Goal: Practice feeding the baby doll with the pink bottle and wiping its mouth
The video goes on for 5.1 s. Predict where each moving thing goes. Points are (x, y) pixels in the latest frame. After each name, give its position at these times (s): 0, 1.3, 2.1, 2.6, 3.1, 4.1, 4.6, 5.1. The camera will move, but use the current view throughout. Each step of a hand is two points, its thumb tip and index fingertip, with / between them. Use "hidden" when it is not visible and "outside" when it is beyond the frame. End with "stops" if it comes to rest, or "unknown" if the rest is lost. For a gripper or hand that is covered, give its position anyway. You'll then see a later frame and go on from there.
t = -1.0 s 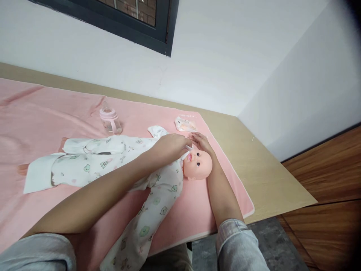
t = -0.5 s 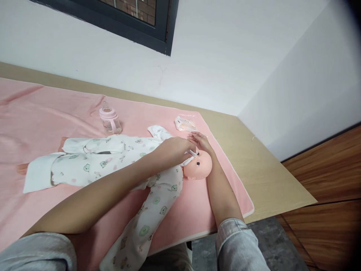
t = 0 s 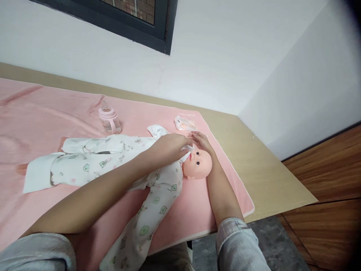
small white folded wipe: (188, 151) (185, 151) (191, 154) (187, 148) (177, 128) (190, 120) (186, 122) (186, 122)
left hand: (186, 149)/(190, 152) (182, 150)/(184, 154) (188, 152)/(193, 156) (186, 146)/(189, 149) (170, 128)/(174, 129) (104, 97)/(90, 90) (109, 108)/(91, 94) (105, 125)/(107, 109)
right hand: (193, 134)/(193, 133) (192, 134)/(193, 133) (192, 134)/(193, 133) (193, 134)/(193, 133) (189, 132)/(185, 134) (195, 123)/(194, 116) (194, 126)/(195, 120) (204, 136)/(209, 131)

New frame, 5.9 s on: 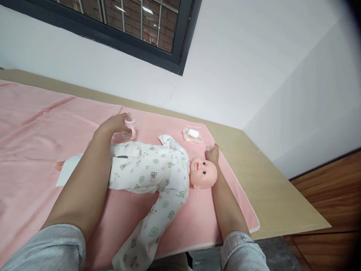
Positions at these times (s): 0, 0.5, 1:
pink baby bottle: (130, 128) (145, 115) (188, 133)
clear bottle cap: (210, 150) (215, 144) (213, 123)
left hand: (129, 132)/(130, 123) (147, 119)/(145, 103) (186, 141)/(191, 119)
right hand: (208, 151)/(215, 144) (209, 144)/(217, 139) (206, 130)/(221, 109)

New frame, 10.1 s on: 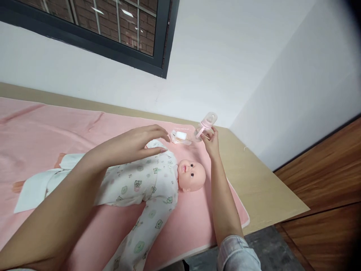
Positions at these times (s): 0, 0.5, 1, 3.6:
pink baby bottle: (205, 128) (174, 132) (169, 137) (113, 136)
clear bottle cap: (211, 118) (180, 116) (170, 122) (197, 151)
left hand: (165, 149)/(170, 143) (171, 142)/(168, 115) (172, 148)/(173, 117) (121, 134)/(111, 127)
right hand: (201, 134)/(210, 126) (175, 144)/(185, 119) (168, 154)/(176, 123) (197, 147)/(201, 145)

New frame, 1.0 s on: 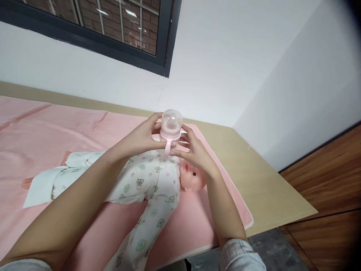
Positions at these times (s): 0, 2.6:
pink baby bottle: (170, 135) (116, 135)
clear bottle cap: (172, 121) (199, 150)
left hand: (174, 147)/(174, 116) (124, 133)/(114, 126)
right hand: (170, 153)/(178, 121) (200, 146)/(203, 144)

